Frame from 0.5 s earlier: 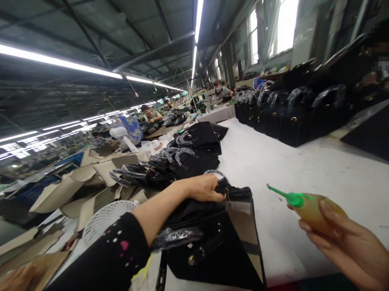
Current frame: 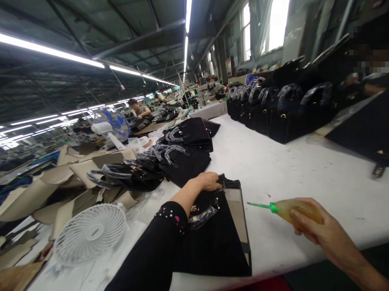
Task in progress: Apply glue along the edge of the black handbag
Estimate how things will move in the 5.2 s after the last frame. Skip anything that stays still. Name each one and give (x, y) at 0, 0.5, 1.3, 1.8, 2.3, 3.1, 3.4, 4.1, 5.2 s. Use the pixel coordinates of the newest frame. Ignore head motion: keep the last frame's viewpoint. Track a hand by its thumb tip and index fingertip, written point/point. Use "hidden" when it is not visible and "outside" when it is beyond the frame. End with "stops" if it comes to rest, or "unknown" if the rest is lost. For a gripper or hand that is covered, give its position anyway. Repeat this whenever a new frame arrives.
glue bottle with green nozzle: (295, 211) (271, 193) (269, 191) (266, 191) (267, 188) (265, 188) (266, 188) (269, 194) (270, 200)
right hand: (288, 208)/(289, 205) (266, 194)/(269, 191) (264, 192)/(265, 189) (261, 193)/(263, 190) (259, 190)/(262, 189) (259, 189)/(263, 189) (258, 190)/(263, 190) (262, 193)/(265, 194) (264, 199)/(266, 198)

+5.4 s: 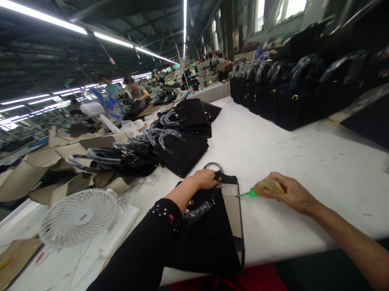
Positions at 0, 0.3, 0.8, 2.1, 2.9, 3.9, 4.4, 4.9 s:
glue bottle with green nozzle: (267, 189) (268, 187) (268, 186) (272, 202) (274, 210) (274, 210) (277, 229) (284, 227)
left hand: (218, 182)/(212, 181) (219, 183)/(212, 181) (219, 182)/(212, 180) (219, 182)/(213, 181) (219, 182)/(213, 180) (219, 182)/(213, 181) (219, 185)/(214, 182) (209, 176)/(207, 173)
right hand: (261, 190)/(263, 189) (263, 190)/(265, 188) (265, 191)/(267, 188) (266, 203)/(268, 201) (268, 212)/(269, 209) (271, 216)/(273, 213) (271, 230)/(274, 230) (278, 229)/(276, 222)

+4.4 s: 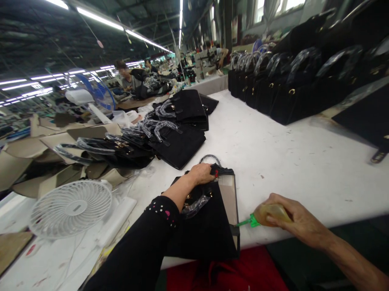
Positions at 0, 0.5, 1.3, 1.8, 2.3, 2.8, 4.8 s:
black handbag with plastic-wrapped handles: (205, 214) (200, 214) (196, 218) (196, 218) (196, 220) (195, 226) (185, 254)
glue bottle with green nozzle: (270, 215) (277, 213) (268, 204) (266, 202) (266, 206) (268, 207) (265, 216)
left hand: (215, 177)/(211, 174) (207, 167)/(204, 165) (206, 189)/(206, 191) (207, 190)/(203, 194) (203, 194)/(199, 199) (200, 201)/(194, 209) (213, 220)/(205, 227)
right hand: (265, 216)/(268, 216) (272, 215)/(270, 209) (261, 205)/(261, 201) (260, 200)/(264, 201) (260, 203)/(265, 206) (263, 209)/(264, 208) (254, 213)/(252, 207)

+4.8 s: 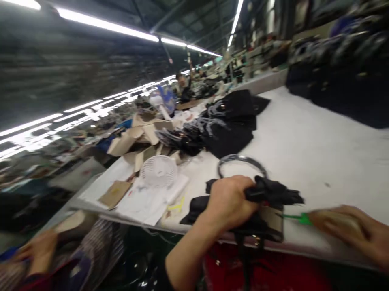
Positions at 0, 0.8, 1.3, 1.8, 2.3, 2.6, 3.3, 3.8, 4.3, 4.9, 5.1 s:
black handbag with plastic-wrapped handles: (243, 217) (248, 222) (246, 215) (248, 223) (249, 225) (249, 227) (251, 229) (251, 230) (252, 231) stops
glue bottle with green nozzle: (331, 223) (339, 231) (334, 214) (342, 234) (340, 238) (344, 231) (347, 252) (351, 247) (352, 251) (356, 254) (355, 263)
left hand: (271, 199)/(262, 203) (253, 202)/(251, 207) (252, 193)/(248, 199) (247, 207)/(252, 211) (246, 210)/(251, 215) (246, 213)/(252, 220) (246, 216)/(256, 221) (246, 221)/(255, 225) (249, 223)/(256, 230) stops
right hand: (315, 215)/(313, 210) (328, 227)/(331, 229) (328, 215)/(327, 211) (333, 230)/(332, 229) (331, 235)/(330, 233) (338, 231)/(332, 228) (333, 245)/(330, 245) (335, 242)/(333, 241) (339, 244)/(341, 248) (342, 247)/(343, 246) (344, 256)/(342, 256)

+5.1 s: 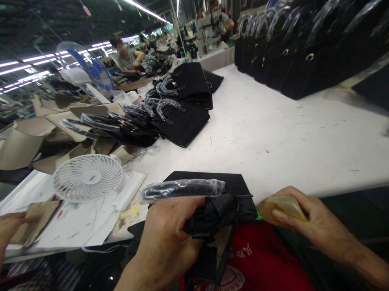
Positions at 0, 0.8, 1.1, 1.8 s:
glue bottle with green nozzle: (281, 211) (282, 211) (281, 211) (292, 231)
left hand: (194, 216)/(202, 223) (195, 220)/(207, 217) stops
right hand: (274, 209)/(273, 208) (274, 211)/(275, 210) (275, 217)/(275, 214) (285, 236)/(275, 221)

